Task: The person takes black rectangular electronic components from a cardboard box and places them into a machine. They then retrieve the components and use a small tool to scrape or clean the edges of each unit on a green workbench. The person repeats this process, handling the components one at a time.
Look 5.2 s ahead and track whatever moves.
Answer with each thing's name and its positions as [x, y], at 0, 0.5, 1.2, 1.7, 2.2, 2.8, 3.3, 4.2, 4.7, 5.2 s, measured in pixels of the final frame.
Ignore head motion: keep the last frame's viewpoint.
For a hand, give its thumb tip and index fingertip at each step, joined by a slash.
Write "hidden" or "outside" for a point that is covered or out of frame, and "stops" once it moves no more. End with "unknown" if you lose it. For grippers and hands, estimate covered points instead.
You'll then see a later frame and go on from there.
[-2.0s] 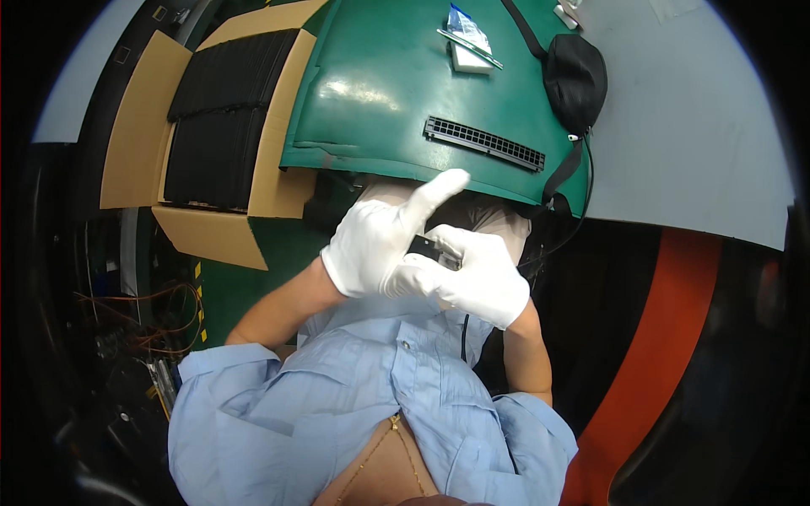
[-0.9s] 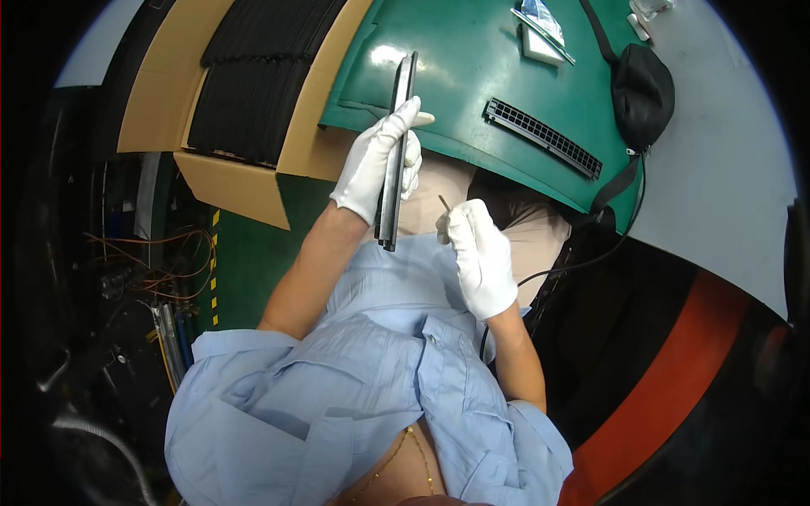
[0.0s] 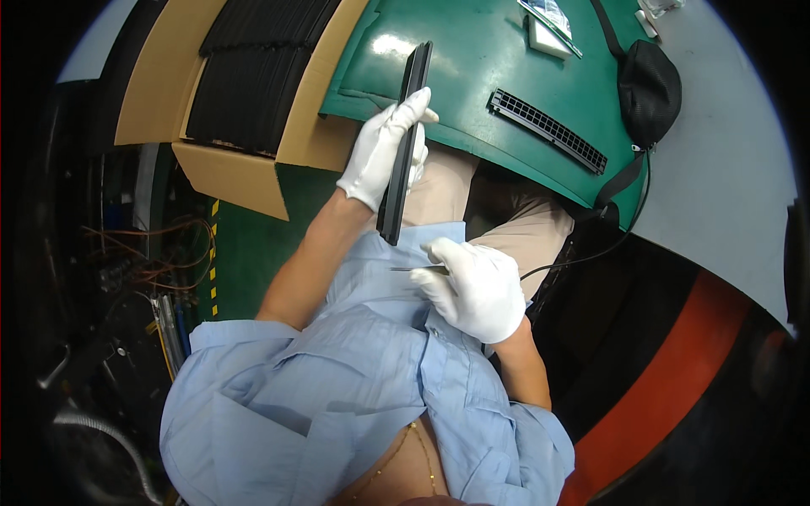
black plastic grille strip: [406, 145] [423, 201] [434, 247] [454, 203] [452, 220] [451, 236] [378, 180] [421, 36] [412, 44] [412, 44]
black plastic grille strip: [549, 130] [549, 130] [549, 130] [549, 130] [549, 130] [549, 130] [549, 130] [545, 128] [450, 185] [454, 181]
small scraping tool: [433, 267] [440, 225] [512, 183] [489, 203] [471, 223] [476, 218] [511, 177] [545, 134] [449, 251] [548, 245]
left hand: [416, 93]/[439, 125] [411, 149]/[429, 197] [426, 203]/[427, 263] [447, 149]/[468, 178] [433, 149]/[451, 227] [422, 165]/[462, 239] [311, 55]/[311, 113] [419, 40]/[408, 16] [508, 153]/[514, 153] [440, 181]/[504, 156]
right hand: [418, 275]/[426, 258] [452, 239]/[447, 225] [512, 192]/[521, 184] [454, 189]/[471, 151] [489, 237]/[484, 222] [488, 235]/[486, 220] [439, 254]/[441, 241] [541, 141]/[548, 110] [473, 233]/[423, 201] [552, 183]/[504, 215]

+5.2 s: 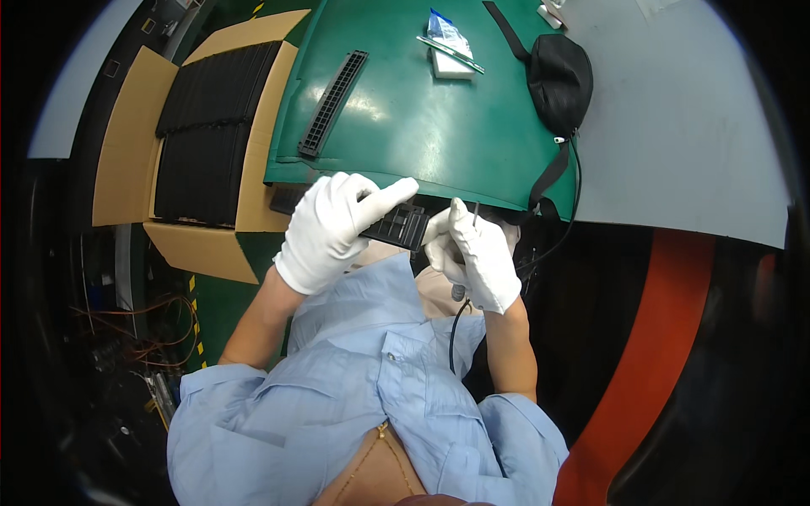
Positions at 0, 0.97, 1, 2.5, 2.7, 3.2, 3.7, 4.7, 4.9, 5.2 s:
black plastic grille strip: [370, 219] [342, 191] [342, 191] [354, 196] [353, 202] [366, 250] [377, 281] [374, 245] [381, 257] [382, 258]
small scraping tool: [467, 253] hidden hidden [377, 300] [380, 289] [383, 265] [426, 219] [412, 227] [402, 242] [396, 278]
left hand: [363, 222]/[406, 187] [347, 152]/[366, 156] [347, 152]/[366, 157] [367, 159]/[385, 170] [356, 155]/[387, 175] [346, 212]/[372, 255] [360, 246]/[377, 293] [348, 194]/[380, 253] [351, 203]/[381, 266] [358, 207]/[381, 269]
right hand: [454, 197]/[423, 237] [368, 267]/[382, 243] [374, 265]/[387, 243] [396, 308]/[374, 289] [399, 301]/[378, 286] [405, 277]/[388, 264] [433, 230]/[430, 217] [416, 231]/[420, 221] [418, 251]/[412, 243] [424, 288]/[410, 278]

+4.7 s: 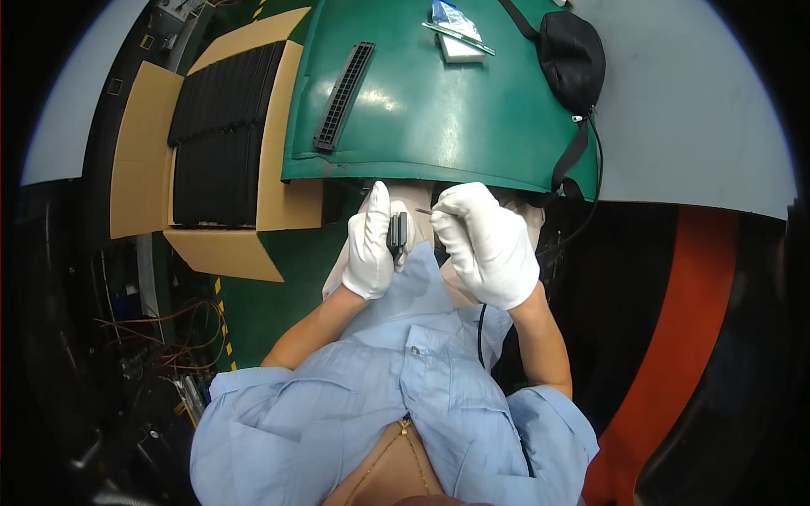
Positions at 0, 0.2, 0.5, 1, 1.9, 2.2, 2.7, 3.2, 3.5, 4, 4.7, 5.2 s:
black plastic grille strip: [397, 234] [406, 247] [407, 247] [413, 264] [356, 182] [339, 185] [368, 198] [366, 196] [374, 206] [390, 256] [399, 251] [392, 239]
small scraping tool: [435, 214] [427, 229] [422, 267] [430, 241] [415, 272] [410, 282] [380, 232] [382, 294] [391, 287] [408, 261] [453, 162] [420, 239]
left hand: [368, 184]/[404, 243] [372, 193]/[407, 255] [379, 196]/[406, 259] [380, 209]/[419, 268] [355, 139]/[364, 131] [331, 143]/[357, 138] [367, 150]/[394, 156] [370, 144]/[393, 155] [357, 151]/[392, 184] [369, 217]/[385, 267] [372, 218]/[398, 259] [356, 178]/[402, 227]
right hand: [440, 218]/[444, 207] [443, 238]/[436, 230] [451, 276]/[437, 266] [452, 251]/[439, 240] [373, 264]/[380, 239] [395, 272]/[375, 273] [386, 235]/[388, 227] [393, 296]/[391, 288] [402, 291]/[397, 280] [419, 265]/[418, 255] [458, 166]/[463, 161] [416, 238]/[422, 217]

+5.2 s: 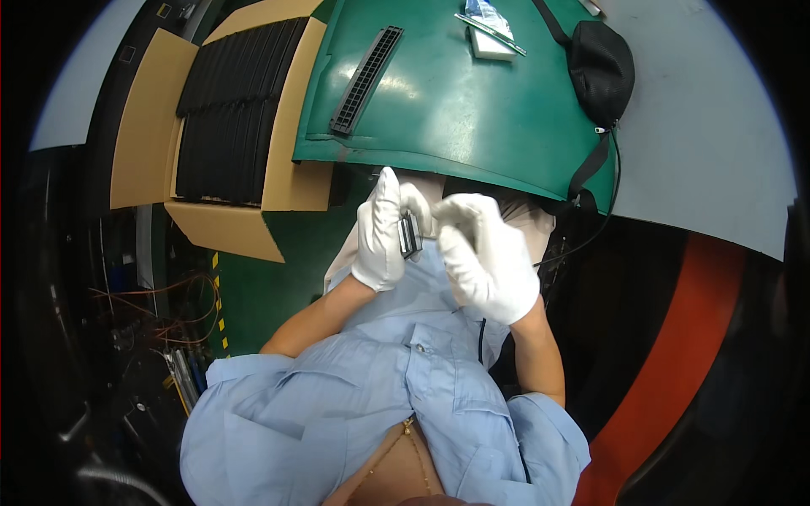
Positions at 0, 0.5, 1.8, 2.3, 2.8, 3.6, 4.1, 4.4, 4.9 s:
black plastic grille strip: [364, 78] [364, 78] [364, 78] [364, 78] [365, 72] [429, 159] [423, 163] [418, 209] [299, 155]
black plastic grille strip: [408, 235] [418, 243] [369, 178] [399, 178] [469, 165] [442, 157] [435, 164] [424, 218] [305, 159]
small scraping tool: [438, 239] [439, 276] hidden [529, 121] [540, 115] stops
left hand: [376, 168]/[418, 224] [398, 176]/[411, 248] [351, 143]/[370, 145] [383, 144]/[406, 162] [370, 97]/[333, 68] [424, 181]/[414, 162] [449, 200]/[422, 170] [413, 236]/[415, 201] [306, 174]/[282, 163]
right hand: [435, 238]/[441, 216] [467, 280]/[451, 269] [442, 189]/[455, 170] [492, 121]/[514, 96] [459, 186]/[452, 178] [429, 190]/[444, 169] [441, 205]/[440, 180] [446, 209]/[420, 173] [316, 154]/[285, 133]

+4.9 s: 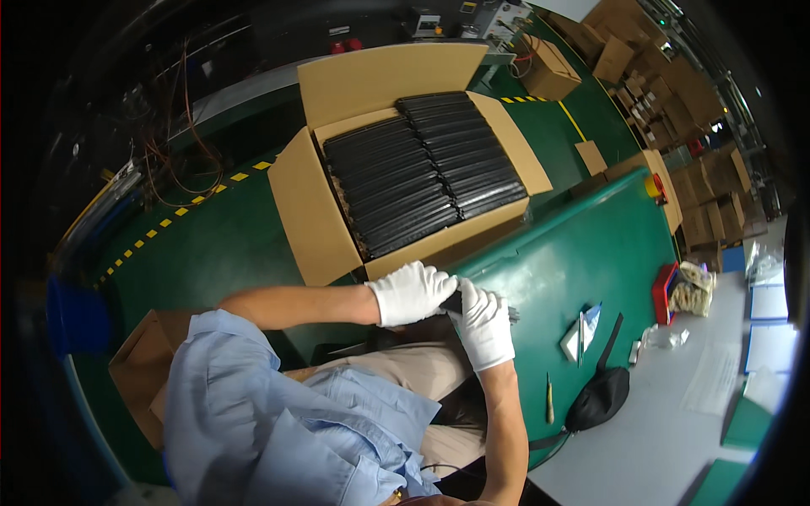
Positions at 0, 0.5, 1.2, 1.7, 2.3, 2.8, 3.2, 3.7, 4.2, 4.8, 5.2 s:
black plastic grille strip: [453, 300] [359, 106] [367, 117] [359, 120] hidden hidden hidden hidden hidden hidden hidden
black plastic grille strip: [453, 307] [361, 111] [369, 123] [362, 126] hidden hidden hidden hidden hidden hidden hidden
orange sliding machine door with window: outside outside outside outside outside hidden hidden outside [673, 504] [684, 489] outside
left hand: [439, 311]/[440, 288] [352, 120]/[344, 110] [359, 124]/[357, 113] [381, 125]/[368, 108] [397, 105]/[385, 86] unknown
right hand: [458, 309]/[465, 279] [445, 320]/[457, 284] [436, 346]/[441, 324] [470, 392]/[481, 377] unknown

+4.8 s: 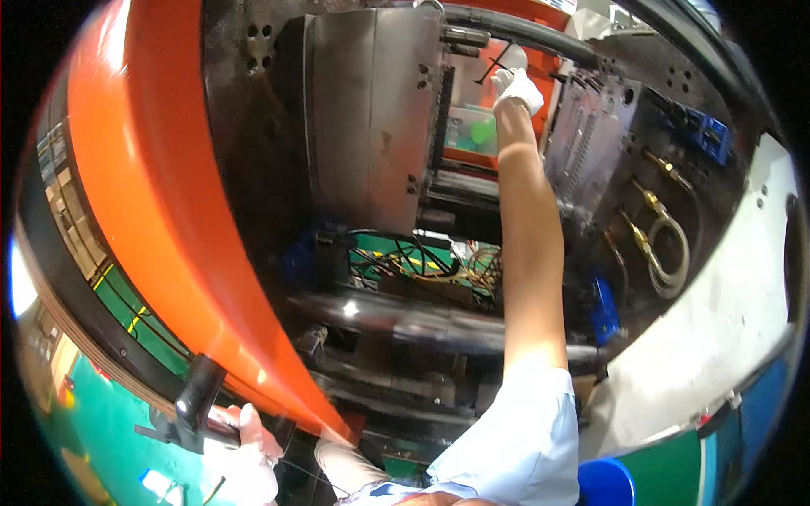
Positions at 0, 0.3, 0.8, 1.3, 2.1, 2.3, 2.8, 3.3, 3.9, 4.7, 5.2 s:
orange sliding machine door with window: [158, 228] [223, 278] [232, 279] [173, 229] [133, 328] [144, 347] [144, 380] [177, 255] [402, 325] [516, 322] outside
thin black plastic sprue: [495, 62] [533, 267] hidden hidden hidden hidden hidden hidden hidden hidden hidden
black plastic grille strip: [442, 119] [442, 119] [442, 119] [442, 119] [452, 119] [471, 121] [479, 126] [535, 150] hidden outside outside
black plastic grille strip: hidden hidden hidden hidden hidden [449, 113] [451, 116] [500, 138] [701, 466] outside outside
left hand: [245, 400]/[241, 419] [252, 395]/[257, 422] [260, 394]/[258, 422] [256, 410]/[247, 426] [254, 401]/[244, 413] [255, 397]/[245, 409] [260, 392]/[252, 403] [264, 409]/[258, 417] [491, 500]/[474, 483] [638, 480]/[619, 467] outside
right hand: [520, 67]/[514, 64] [548, 250]/[536, 254] [582, 422]/[592, 399] [452, 84]/[465, 77] [458, 67]/[470, 67] [481, 68]/[489, 68] [451, 67]/[459, 73] [500, 80]/[506, 95] unknown

